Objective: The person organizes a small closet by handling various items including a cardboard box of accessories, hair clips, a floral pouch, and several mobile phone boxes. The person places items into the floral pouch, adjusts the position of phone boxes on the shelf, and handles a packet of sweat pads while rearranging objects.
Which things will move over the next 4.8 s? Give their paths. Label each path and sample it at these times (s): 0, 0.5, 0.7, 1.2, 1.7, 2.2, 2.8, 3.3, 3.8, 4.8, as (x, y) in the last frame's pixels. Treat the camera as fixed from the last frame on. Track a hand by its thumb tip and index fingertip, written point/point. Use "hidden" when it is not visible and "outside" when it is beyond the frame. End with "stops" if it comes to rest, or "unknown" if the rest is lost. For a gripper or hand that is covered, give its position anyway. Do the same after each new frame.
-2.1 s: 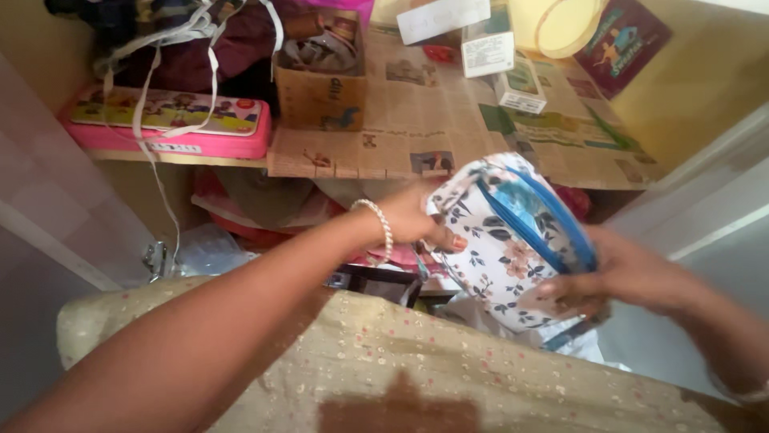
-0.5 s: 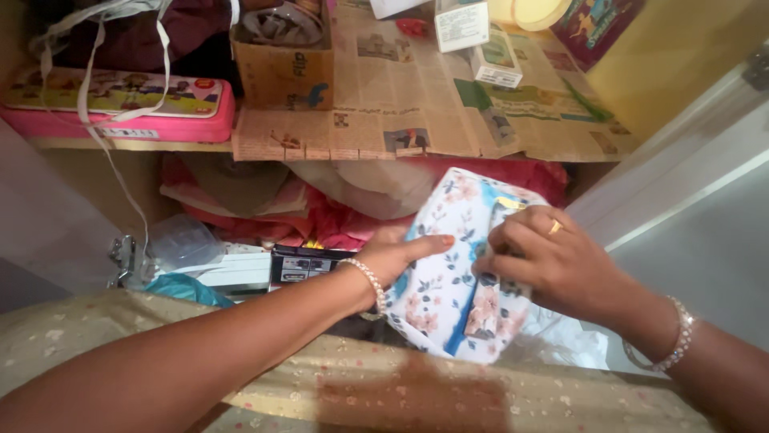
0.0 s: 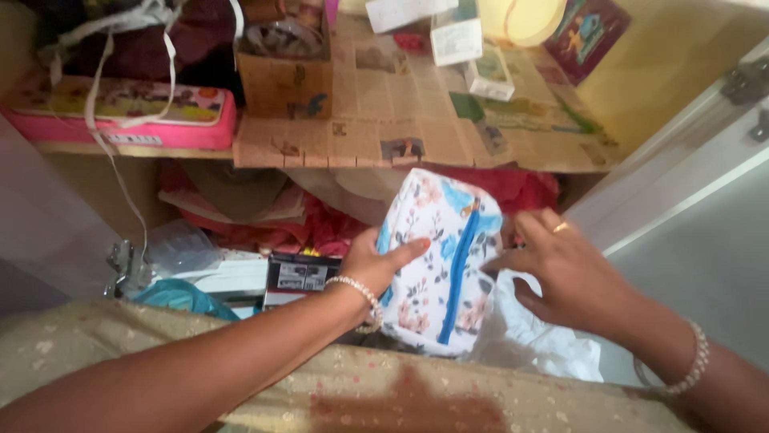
white floral pouch with blue zippers: (440, 262) (445, 275) (448, 278) (444, 279) (450, 280) (436, 282) (451, 278) (440, 299) (440, 299) (432, 272)
left hand: (425, 245)/(420, 242) (434, 267)/(424, 257) (435, 268)/(425, 258) (432, 251)/(431, 260) (440, 257)/(435, 259) (434, 243)/(437, 246) (464, 255)/(443, 225) (446, 254)/(449, 258) (438, 255)/(440, 262) (430, 252)/(430, 248)
right hand: (520, 288)/(486, 269) (481, 256)/(489, 223) (489, 248)/(485, 239) (485, 249)/(480, 235) (486, 247)/(490, 238) (472, 262)/(476, 254) (476, 242)/(476, 247) (454, 269)/(454, 261) (449, 281)/(463, 274) (438, 286)/(451, 288)

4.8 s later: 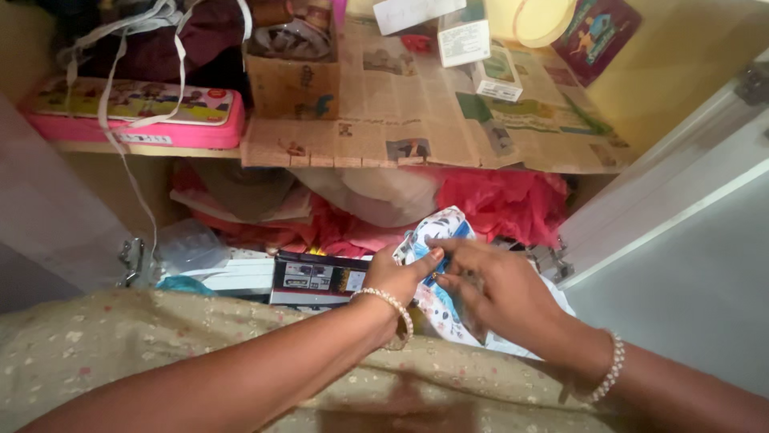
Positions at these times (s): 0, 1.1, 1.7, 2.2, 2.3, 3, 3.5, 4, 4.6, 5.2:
white floral pouch with blue zippers: (442, 271) (443, 225) (451, 242) (466, 257) (466, 257) (481, 271) (471, 254) (459, 246) (464, 252) (487, 287)
small red hair clip: hidden hidden hidden hidden hidden hidden hidden (451, 273) (445, 283) (481, 307)
left hand: (441, 251)/(440, 248) (426, 219)/(411, 207) (407, 199)/(406, 185) (412, 219)/(427, 190) (415, 217)/(420, 194) (428, 261)/(433, 247) (423, 260)/(431, 243) (422, 249)/(414, 241) (426, 253)/(428, 234) (443, 247)/(437, 230)
right hand: (449, 284)/(462, 287) (475, 256)/(482, 230) (472, 344)/(429, 284) (501, 343)/(453, 306) (506, 345)/(458, 308) (509, 356)/(467, 305) (446, 315)/(438, 282) (452, 298)/(447, 289) (473, 310)/(464, 291) (572, 381)/(503, 347)

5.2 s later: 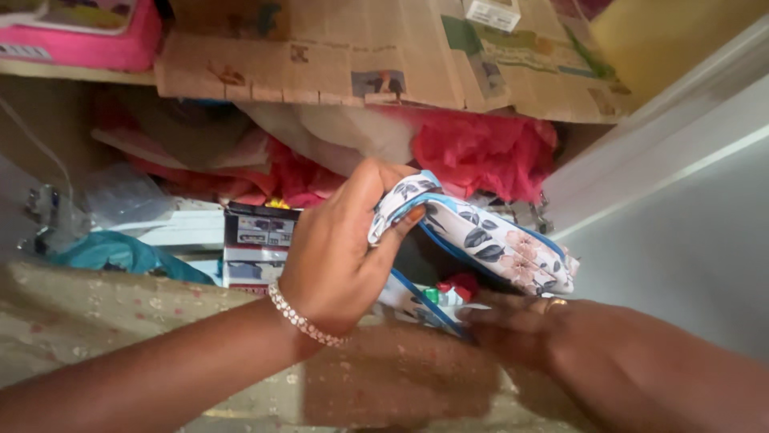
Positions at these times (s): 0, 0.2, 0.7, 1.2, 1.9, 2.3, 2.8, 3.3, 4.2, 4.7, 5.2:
white floral pouch with blue zippers: (469, 255) (476, 267) (460, 246) (437, 240) (449, 225) (432, 252) (391, 201) (418, 221) (431, 260) (418, 235) (446, 197)
small red hair clip: (460, 286) (465, 304) (472, 262) hidden hidden hidden hidden hidden hidden hidden hidden
left hand: (417, 208)/(410, 186) (428, 216)/(416, 198) (425, 211)/(406, 203) (434, 230)/(429, 219) (480, 204)/(435, 193) (425, 166)/(402, 196) (346, 92)/(357, 122) (407, 146)/(410, 178) (392, 233)/(368, 206) (408, 187)/(409, 185) (352, 146)/(333, 122)
right hand: (556, 358)/(482, 318) (559, 384)/(481, 326) (538, 283)/(546, 263) (489, 208)/(480, 207) (484, 184)/(493, 175) (442, 205)/(455, 197) (448, 271)/(456, 256) (435, 258)/(437, 202) (463, 247)/(464, 260) (476, 228)/(465, 227) (512, 185)/(506, 168)

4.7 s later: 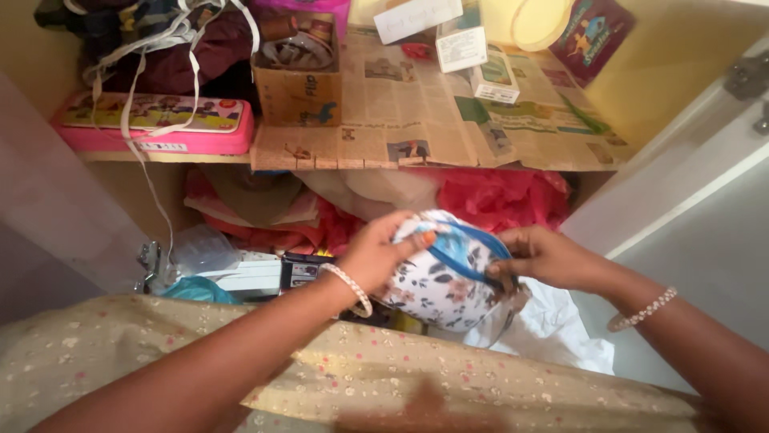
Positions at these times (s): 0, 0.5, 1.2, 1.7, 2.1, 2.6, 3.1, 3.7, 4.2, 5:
white floral pouch with blue zippers: (445, 274) (467, 241) (372, 301) (351, 295) (343, 283) (353, 286) (354, 282) (345, 283) (360, 290) (393, 303)
left hand: (434, 233)/(435, 232) (388, 203)/(373, 185) (388, 278)/(359, 258) (392, 261)/(386, 247) (377, 245)/(373, 231) (367, 252)/(348, 252) (366, 243)/(359, 244) (358, 236)/(346, 244) (367, 251)/(361, 250) (396, 280)/(370, 257)
right hand: (495, 268)/(486, 268) (522, 230)/(516, 216) (382, 288)/(390, 253) (379, 266)/(390, 225) (379, 263)/(388, 225) (393, 256)/(385, 238) (404, 242)/(392, 240) (392, 262)/(388, 232) (414, 247)/(399, 249) (411, 244)/(404, 247)

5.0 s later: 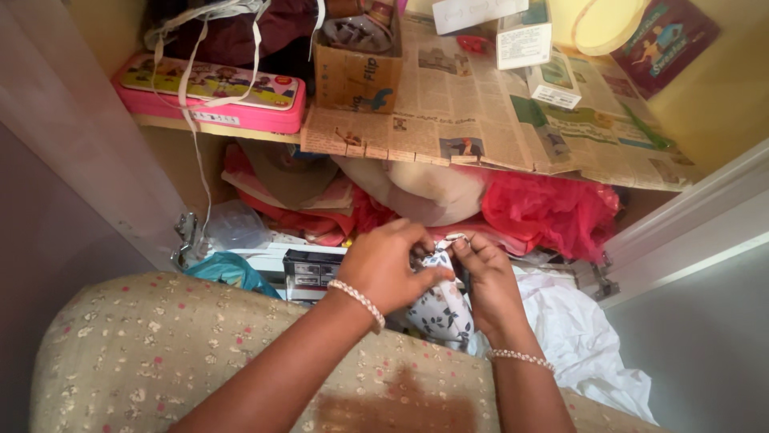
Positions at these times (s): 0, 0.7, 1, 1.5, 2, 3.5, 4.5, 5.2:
white floral pouch with blue zippers: (439, 301) (420, 287) (416, 268) (425, 264) (415, 260) (414, 242) (414, 247) (412, 260)
left hand: (449, 278)/(422, 252) (421, 251)/(407, 234) (395, 246)/(381, 230) (388, 271)/(399, 233) (392, 237)/(388, 236) (379, 224)/(377, 202) (373, 236)/(373, 208) (402, 245)/(406, 242)
right hand: (458, 243)/(450, 246) (431, 252)/(429, 245) (456, 242)/(452, 229) (497, 232)/(497, 213) (429, 249)/(456, 237) (442, 271)/(445, 230) (448, 271)/(446, 236) (439, 259)/(458, 231)

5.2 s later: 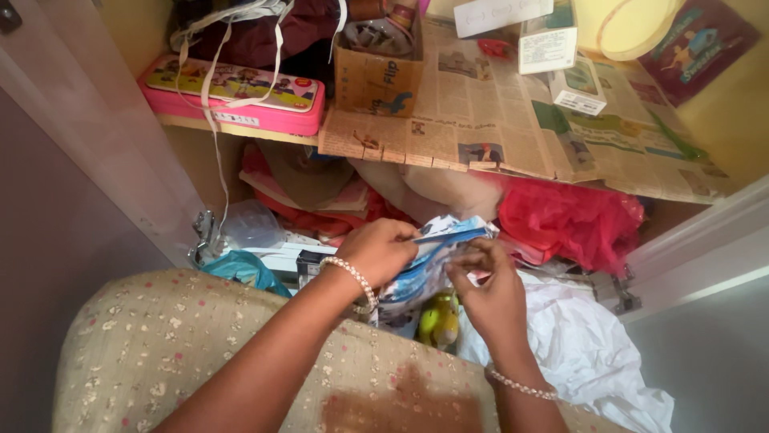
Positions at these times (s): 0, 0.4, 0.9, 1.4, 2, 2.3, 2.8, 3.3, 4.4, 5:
white floral pouch with blue zippers: (427, 265) (424, 277) (443, 262) (436, 273) (446, 265) (434, 233) (434, 244) (500, 212) (561, 245) (475, 259)
left hand: (416, 250)/(421, 246) (439, 250)/(437, 243) (430, 250)/(425, 238) (431, 258)/(426, 245) (436, 239)/(425, 217) (414, 188)/(401, 187) (434, 221)/(425, 217) (414, 202)/(396, 162) (424, 225)/(412, 214) (424, 258)/(436, 239)
right hand: (454, 264)/(474, 237) (470, 262)/(468, 253) (493, 260)/(497, 238) (457, 255)/(456, 232) (493, 240)/(489, 250) (514, 246)/(510, 252) (475, 250)/(506, 216) (532, 207)/(531, 205) (592, 239)/(588, 224) (524, 236)/(515, 242)

